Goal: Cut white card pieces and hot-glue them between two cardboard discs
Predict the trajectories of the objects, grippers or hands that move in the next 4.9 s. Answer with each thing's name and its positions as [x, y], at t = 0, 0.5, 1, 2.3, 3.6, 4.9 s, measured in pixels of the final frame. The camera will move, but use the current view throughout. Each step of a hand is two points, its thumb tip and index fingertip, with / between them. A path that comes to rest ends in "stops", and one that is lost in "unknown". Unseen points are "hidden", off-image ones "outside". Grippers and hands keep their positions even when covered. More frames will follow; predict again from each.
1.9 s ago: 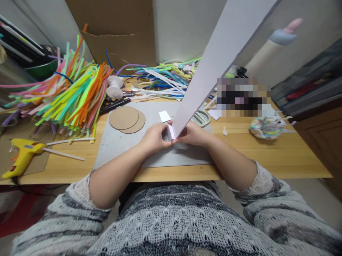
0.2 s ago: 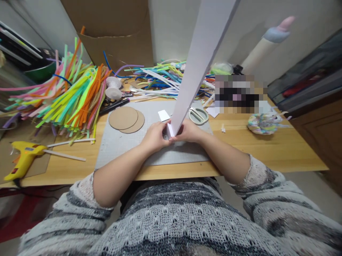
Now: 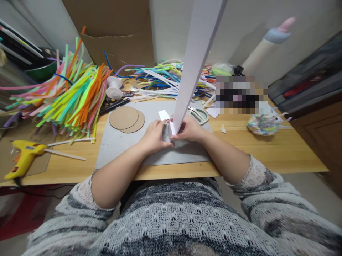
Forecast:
long white card strip: [195, 60] [219, 51] [212, 53] [221, 51] [227, 58] [230, 60]
white card square: hidden hidden hidden [161, 129] [146, 124] [146, 124]
left hand: [173, 143]/[169, 123] [172, 161]/[175, 145] unknown
right hand: [172, 139]/[170, 124] [178, 132]/[178, 118] [176, 141]/[173, 127] [178, 141]/[173, 126] [179, 141]/[173, 128] [186, 163]/[170, 141]

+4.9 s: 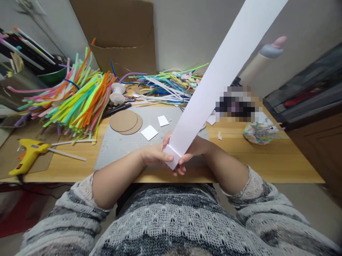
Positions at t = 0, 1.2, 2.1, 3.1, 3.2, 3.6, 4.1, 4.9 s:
long white card strip: [219, 75] [155, 68] [179, 74] [185, 76] [184, 76] [184, 76] [196, 76] [197, 77]
white-handled scissors: hidden [197, 115] [181, 142] [178, 143] [178, 144] [176, 143] [176, 145] [177, 148]
left hand: [174, 160]/[186, 159] [157, 132]/[162, 135] [163, 144]/[163, 149] [164, 145]/[165, 148] [164, 145]/[166, 147] [165, 145]/[166, 149] [166, 149]/[168, 151] [167, 150]/[168, 152]
right hand: [180, 167]/[165, 145] [193, 121]/[195, 118] [180, 158]/[189, 149] [182, 151]/[189, 149] [182, 151]/[189, 149] [176, 153]/[187, 148] [175, 153]/[184, 150] [175, 154]/[183, 151]

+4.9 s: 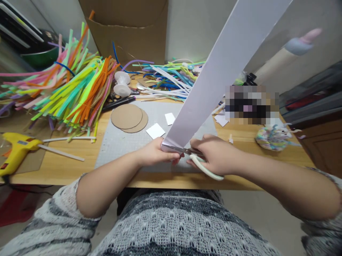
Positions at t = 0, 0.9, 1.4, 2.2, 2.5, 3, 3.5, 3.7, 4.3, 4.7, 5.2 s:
long white card strip: [220, 71] [203, 88] [195, 100] [195, 100] [195, 100] [195, 100] [197, 100] [223, 71] [240, 66] [237, 65] [231, 64]
white-handled scissors: [194, 156] [196, 163] [196, 156] [208, 124] [207, 124] [206, 124] [205, 124] [220, 122] [212, 132] [210, 139] [208, 138]
white card square: hidden hidden [167, 161] [157, 125] [155, 126] stops
left hand: [182, 157]/[180, 158] [188, 161]/[187, 165] [180, 163]/[178, 168] [162, 137]/[153, 115] [156, 133]/[150, 122] [183, 153]/[168, 148] [182, 152]/[170, 143] [185, 149]/[175, 137] [187, 149]/[183, 134] stops
right hand: [188, 161]/[196, 157] [197, 171]/[200, 170] [191, 167]/[201, 164] [199, 127]/[204, 132] [199, 126]/[203, 132] [198, 126]/[201, 131] [196, 127]/[198, 127] [207, 125]/[208, 126] [202, 137]/[202, 122] [200, 146]/[198, 124] [198, 144]/[197, 124]

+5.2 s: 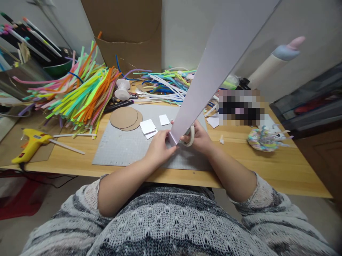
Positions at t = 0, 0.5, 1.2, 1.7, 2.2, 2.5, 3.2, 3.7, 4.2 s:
long white card strip: [212, 71] [208, 76] [212, 78] [215, 78] [215, 78] [218, 79] [217, 77] [210, 76] [175, 111]
white-handled scissors: [190, 134] [189, 135] [194, 162] [190, 162] [185, 155] [185, 156] [184, 152] [174, 154] [158, 161]
left hand: [178, 147]/[174, 133] [177, 147]/[172, 136] [177, 146]/[171, 136] [176, 146]/[171, 136] [176, 146]/[172, 137] [176, 146]/[172, 137] [176, 146]/[171, 138] [165, 149]/[159, 141] [147, 163]/[140, 157]
right hand: [180, 139]/[182, 123] [180, 139]/[182, 125] [190, 173]/[202, 174] [186, 173]/[198, 172] [180, 163]/[192, 163] [182, 160]/[191, 161] [181, 153]/[189, 156] [170, 158]/[181, 162] [151, 170]/[162, 173]

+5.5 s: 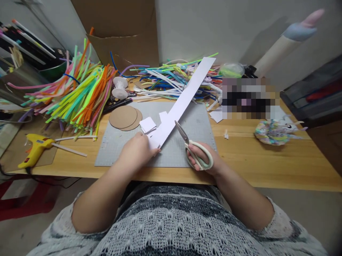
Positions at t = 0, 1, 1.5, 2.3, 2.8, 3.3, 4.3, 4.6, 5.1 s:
long white card strip: [181, 104] [219, 67] [199, 65] [207, 67] [206, 68] [207, 68] [206, 66] [214, 63] [172, 101]
white-handled scissors: [190, 144] [197, 122] [192, 128] [194, 156] [195, 154] [189, 149] [185, 144] [182, 146] [166, 152]
left hand: [159, 149]/[148, 147] [172, 141]/[165, 130] [178, 138]/[172, 130] [177, 139]/[171, 131] [177, 139]/[171, 132] [177, 139]/[171, 132] [178, 139]/[171, 132] [171, 141]/[164, 133] [157, 154]/[147, 146]
right hand: [187, 145]/[188, 154] [181, 130]/[191, 126] [178, 135]/[187, 131] [191, 164]/[201, 165] [192, 162]/[203, 162] [184, 154]/[195, 153] [183, 145]/[191, 148] [177, 148]/[189, 152] [158, 157]/[170, 161]

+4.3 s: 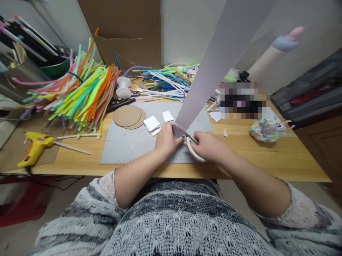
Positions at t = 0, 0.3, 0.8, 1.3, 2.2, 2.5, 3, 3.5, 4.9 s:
long white card strip: [213, 68] [222, 65] [182, 98] [182, 98] [188, 86] [172, 66] [174, 76] [171, 76] [114, 53]
white-handled scissors: [190, 141] [187, 142] [173, 148] [188, 128] [210, 112] [210, 111] [208, 111] [202, 113] [200, 113]
white card square: hidden hidden [157, 145] [148, 121] [159, 111] [159, 111] [159, 111] [159, 111] [165, 106]
left hand: [182, 136]/[176, 130] [176, 138]/[169, 130] [162, 151]/[152, 143] [152, 128]/[144, 122] [178, 114]/[172, 102] [155, 72]/[153, 66] [168, 111]/[164, 94] [165, 83]/[166, 82] [163, 125]/[157, 106]
right hand: [188, 142]/[195, 145] [183, 144]/[193, 148] [166, 152]/[177, 156] [182, 132]/[190, 139] [206, 108]/[203, 117] [206, 107]/[203, 117] [203, 109]/[201, 117] [196, 113]/[197, 120] [194, 114]/[195, 120]

